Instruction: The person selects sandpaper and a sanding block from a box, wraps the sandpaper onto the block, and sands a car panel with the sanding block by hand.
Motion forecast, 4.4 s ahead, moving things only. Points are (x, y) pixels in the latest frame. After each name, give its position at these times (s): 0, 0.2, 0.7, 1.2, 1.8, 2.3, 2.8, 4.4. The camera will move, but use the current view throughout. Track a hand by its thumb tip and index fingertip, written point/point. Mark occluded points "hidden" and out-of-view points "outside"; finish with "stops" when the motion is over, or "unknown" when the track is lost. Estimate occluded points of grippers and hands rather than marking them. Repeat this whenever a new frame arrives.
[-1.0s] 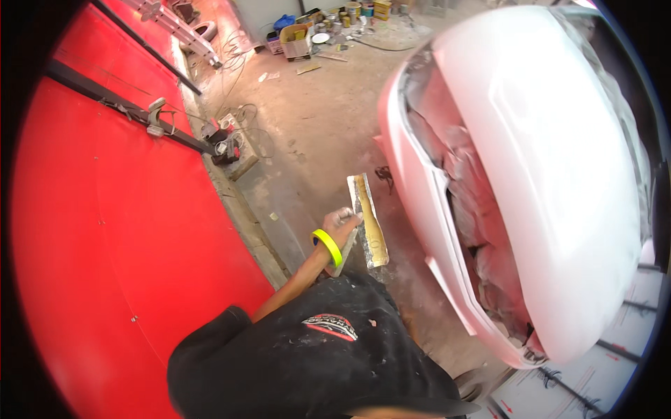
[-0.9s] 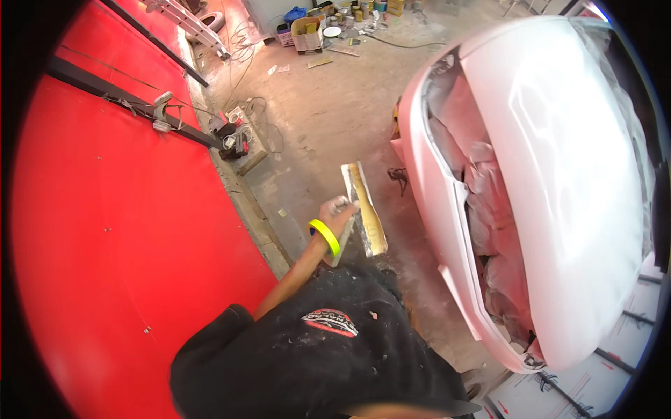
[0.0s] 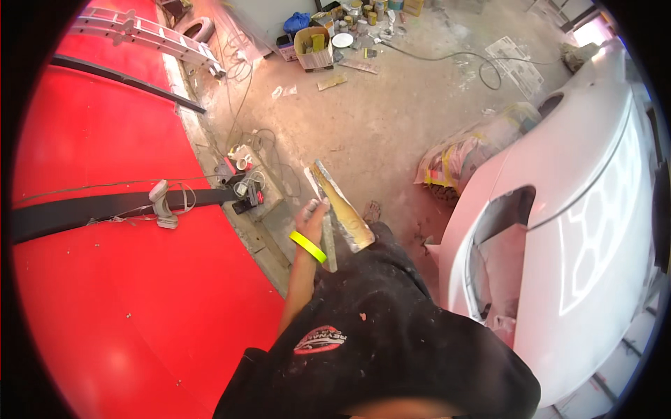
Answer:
long sanding block with worn yellow sandpaper: (342, 206) (335, 182) (344, 97) (326, 43) (322, 32) hidden hidden hidden
narrow grey sanding stick: (328, 241) (322, 215) (324, 117) (314, 60) (312, 45) (297, 48) hidden hidden
left hand: (325, 199)/(325, 204) (318, 173)/(322, 174) (332, 90)/(336, 96) (317, 37)/(327, 40) (314, 27)/(321, 31) (301, 36)/(304, 46) (307, 53)/(306, 68) (425, 15)/(422, 19)
right hand: (398, 274)/(400, 270) (405, 256)/(407, 253) (408, 185)/(411, 187) (398, 137)/(399, 142) (411, 97)/(412, 105) (404, 87)/(404, 96) (419, 76)/(418, 85) (492, 68)/(487, 76)

